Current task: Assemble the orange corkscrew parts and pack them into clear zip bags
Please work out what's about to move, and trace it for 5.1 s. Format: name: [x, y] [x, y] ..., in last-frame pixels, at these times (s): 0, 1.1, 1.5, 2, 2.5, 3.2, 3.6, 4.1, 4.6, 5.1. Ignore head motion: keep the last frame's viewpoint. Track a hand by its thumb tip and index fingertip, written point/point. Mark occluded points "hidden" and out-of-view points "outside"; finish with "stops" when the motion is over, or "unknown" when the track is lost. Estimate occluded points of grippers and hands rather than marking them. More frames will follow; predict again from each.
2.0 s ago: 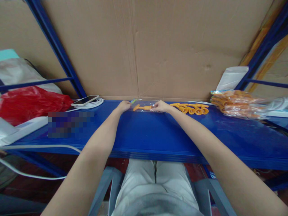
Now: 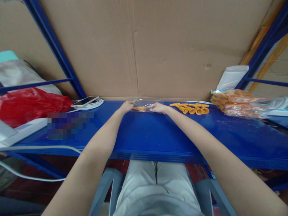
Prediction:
clear plastic bag with colorful header: [144, 106] [144, 107] [144, 107] [145, 108] [145, 108] [143, 109] [139, 109] [138, 108] [140, 108] [147, 110]
orange plastic corkscrew: [138, 109] [138, 110] [138, 111] [138, 111] [137, 111] [136, 111] [129, 110] [131, 110] [132, 109] [138, 110]
orange plastic corkscrew: [180, 107] [180, 107] [180, 107] [180, 107] [180, 107] [180, 105] [181, 100] [170, 97] [166, 105] [164, 107]
left hand: [134, 104]/[136, 107] [136, 107]/[137, 108] [136, 107]/[138, 107] [137, 107]/[138, 108] [135, 108]/[138, 108] [136, 104]/[137, 102] [155, 107]/[158, 105] [152, 111]/[154, 108] [154, 110]/[157, 105] [159, 114]/[164, 105]
right hand: [150, 110]/[144, 107] [150, 112]/[144, 110] [150, 112]/[143, 110] [176, 103]/[176, 103] [180, 112]/[185, 111] [180, 107]/[184, 110] [181, 104]/[184, 102] [176, 101]/[174, 95] [175, 106]/[169, 101] [166, 110]/[164, 105]

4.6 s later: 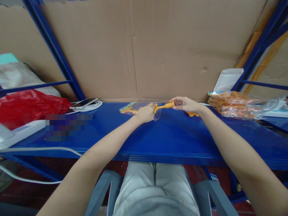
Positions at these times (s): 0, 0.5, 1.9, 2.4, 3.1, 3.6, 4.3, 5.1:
clear plastic bag with colorful header: [139, 110] [146, 111] [152, 112] stops
orange plastic corkscrew: [131, 111] [137, 111] [140, 112] hidden hidden hidden hidden hidden
orange plastic corkscrew: [164, 106] [162, 108] hidden [155, 108] [152, 107] [152, 106] [150, 106] [149, 108]
left hand: [152, 111]/[156, 106] [157, 115]/[162, 106] [158, 108]/[162, 101] [152, 108]/[153, 109] [152, 107]/[152, 107] [152, 107]/[152, 110] [152, 108]/[152, 111] [151, 109]/[152, 107]
right hand: [173, 108]/[168, 103] [164, 111]/[162, 106] [163, 112]/[159, 110] [161, 111]/[158, 113] [159, 108]/[155, 105] [161, 110]/[156, 107] [160, 111]/[154, 106] [158, 112]/[152, 111]

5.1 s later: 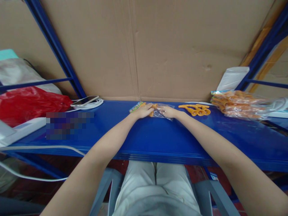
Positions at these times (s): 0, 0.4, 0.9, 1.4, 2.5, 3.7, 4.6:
clear plastic bag with colorful header: [153, 110] [152, 110] [153, 110] [151, 110] [147, 111] [145, 110] [143, 110]
orange plastic corkscrew: hidden hidden [148, 114] [145, 113] [139, 114] [139, 115] [133, 112]
orange plastic corkscrew: [150, 106] [150, 106] [151, 106] [148, 106] [144, 106] [144, 107] [140, 106]
orange plastic corkscrew: [189, 110] [189, 110] [190, 111] [184, 112] [176, 110] [164, 109] [170, 104]
left hand: [153, 108]/[153, 105] [153, 108]/[153, 105] [152, 108]/[155, 107] [149, 109]/[153, 107] [145, 109]/[149, 107] [147, 107]/[148, 105] [163, 114]/[159, 113]
right hand: [159, 111]/[154, 110] [160, 112]/[154, 111] [182, 106]/[176, 108] [186, 110]/[179, 111] [185, 110]/[178, 109] [172, 110]/[171, 109] [179, 104]/[178, 103]

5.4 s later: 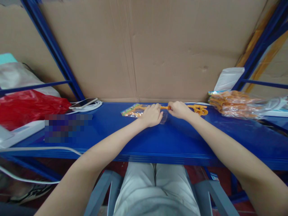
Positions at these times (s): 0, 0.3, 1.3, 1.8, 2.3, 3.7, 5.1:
clear plastic bag with colorful header: [143, 112] [144, 113] [147, 113] [147, 114] hidden [150, 114] [147, 113]
orange plastic corkscrew: [135, 114] [135, 114] [141, 117] [141, 118] hidden hidden hidden
orange plastic corkscrew: [140, 107] [141, 107] [146, 109] [146, 111] hidden hidden hidden
orange plastic corkscrew: [163, 107] [163, 108] [161, 110] [160, 111] [158, 111] [157, 108] hidden
left hand: [162, 112]/[160, 107] [161, 110]/[162, 106] [145, 103]/[148, 105] [145, 103]/[148, 105] unknown
right hand: [170, 108]/[169, 107] [168, 110]/[168, 108] [165, 113]/[167, 111] [163, 114]/[164, 112] [163, 113]/[162, 112] [159, 111]/[163, 110] [165, 114]/[160, 108]

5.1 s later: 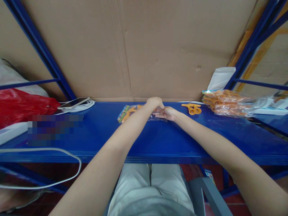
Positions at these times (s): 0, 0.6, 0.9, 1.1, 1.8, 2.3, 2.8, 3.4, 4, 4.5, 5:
left hand: [160, 110]/[160, 108] [160, 104]/[161, 102] [161, 104]/[161, 102] [159, 103]/[160, 103] [141, 110]/[141, 111] [144, 110]/[143, 111] [144, 109]/[143, 109] stops
right hand: [160, 113]/[155, 108] [157, 108]/[154, 105] [154, 105]/[152, 104] [155, 108]/[153, 105] [152, 107]/[152, 110] [150, 110]/[147, 111] [150, 111]/[147, 111] [151, 112]/[147, 111] [154, 117]/[148, 113] stops

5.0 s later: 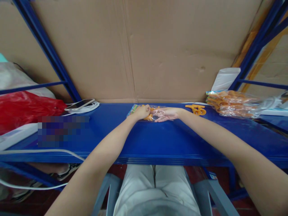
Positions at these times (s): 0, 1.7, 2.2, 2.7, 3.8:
orange plastic corkscrew: [194, 110] hidden [184, 112] [182, 104] [167, 112]
left hand: [149, 109]/[149, 110] [149, 109]/[149, 111] [148, 110]/[148, 111] [151, 109]/[152, 108] [162, 115]/[164, 112]

